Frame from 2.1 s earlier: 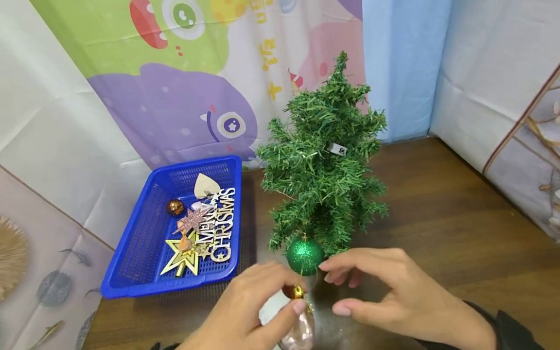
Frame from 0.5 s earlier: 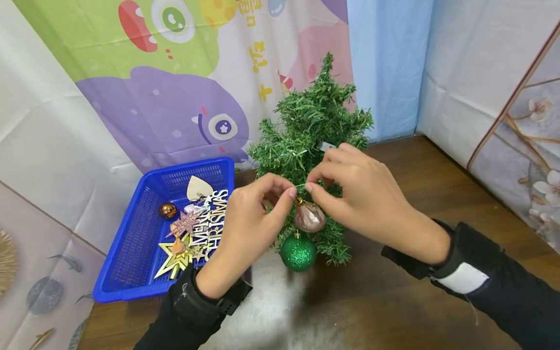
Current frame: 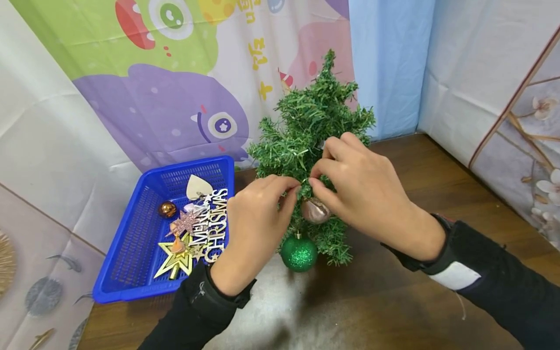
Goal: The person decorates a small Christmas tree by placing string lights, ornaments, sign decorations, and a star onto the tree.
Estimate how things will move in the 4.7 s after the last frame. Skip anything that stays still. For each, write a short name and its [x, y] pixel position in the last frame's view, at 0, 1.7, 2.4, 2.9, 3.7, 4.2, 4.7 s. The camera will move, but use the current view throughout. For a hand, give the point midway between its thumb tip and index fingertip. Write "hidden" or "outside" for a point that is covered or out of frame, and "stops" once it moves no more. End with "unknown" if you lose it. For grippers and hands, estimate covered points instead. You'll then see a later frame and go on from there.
rose-gold ribbed bauble: [316, 209] [314, 225] stops
shiny copper bauble: [167, 209] [184, 178] [327, 323] [338, 324] [348, 221] [340, 209] [346, 205]
left hand: [292, 185] [192, 178] [321, 306] [333, 308] [328, 195] [312, 180] [311, 183]
right hand: [313, 177] [350, 228] [342, 291] [362, 297] [338, 191] [336, 180] [336, 177]

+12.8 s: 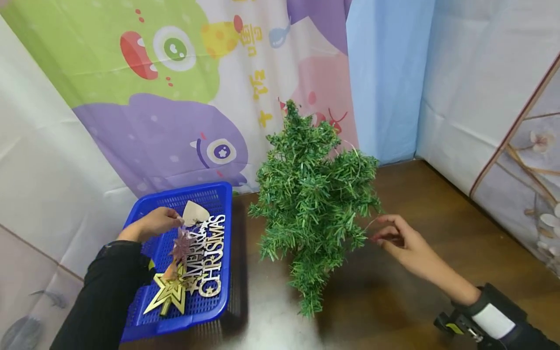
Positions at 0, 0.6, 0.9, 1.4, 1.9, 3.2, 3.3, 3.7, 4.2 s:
pink glitter star ornament: [181, 246] [214, 340] outside [349, 308] [347, 260] [338, 279] stops
wooden heart ornament: [195, 213] [195, 213] [195, 213] [195, 213] [195, 213] [195, 213] [195, 213] [197, 212] [182, 201]
left hand: [184, 223] [198, 260] [294, 312] [333, 267] [327, 215] unknown
right hand: [370, 229] [380, 217] [309, 300] [351, 262] [351, 213] [374, 226] [381, 229] [390, 235] [374, 236]

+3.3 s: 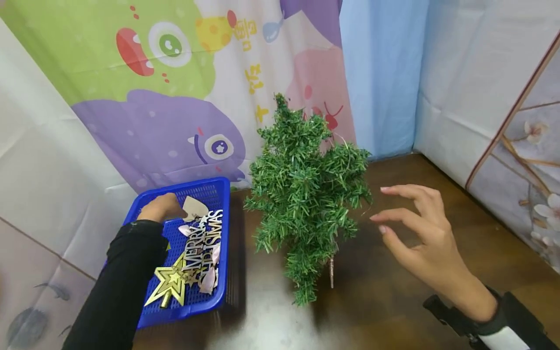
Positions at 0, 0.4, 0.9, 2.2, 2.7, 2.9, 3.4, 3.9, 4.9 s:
wooden heart ornament: [195, 207] [196, 207] [180, 196] [317, 337] [309, 315] [310, 296] [284, 282] [276, 262] [281, 248]
left hand: [185, 210] [191, 211] [174, 201] [296, 338] [304, 281] [302, 274] [284, 247] [274, 221] [273, 212]
right hand: [370, 220] [381, 227] [364, 227] [308, 308] [305, 283] [304, 278] [284, 250] [284, 220] [291, 215]

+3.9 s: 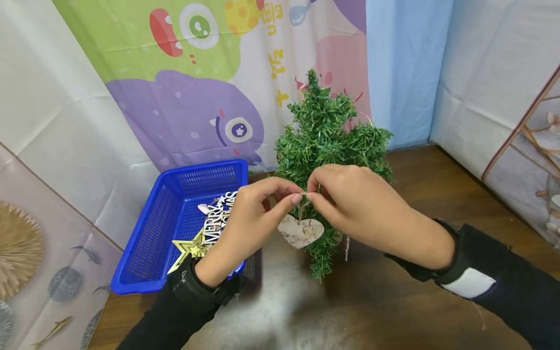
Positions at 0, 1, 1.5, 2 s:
left hand: [298, 195] [295, 189] [204, 208] [204, 240]
right hand: [309, 193] [315, 191] [366, 216] [381, 245]

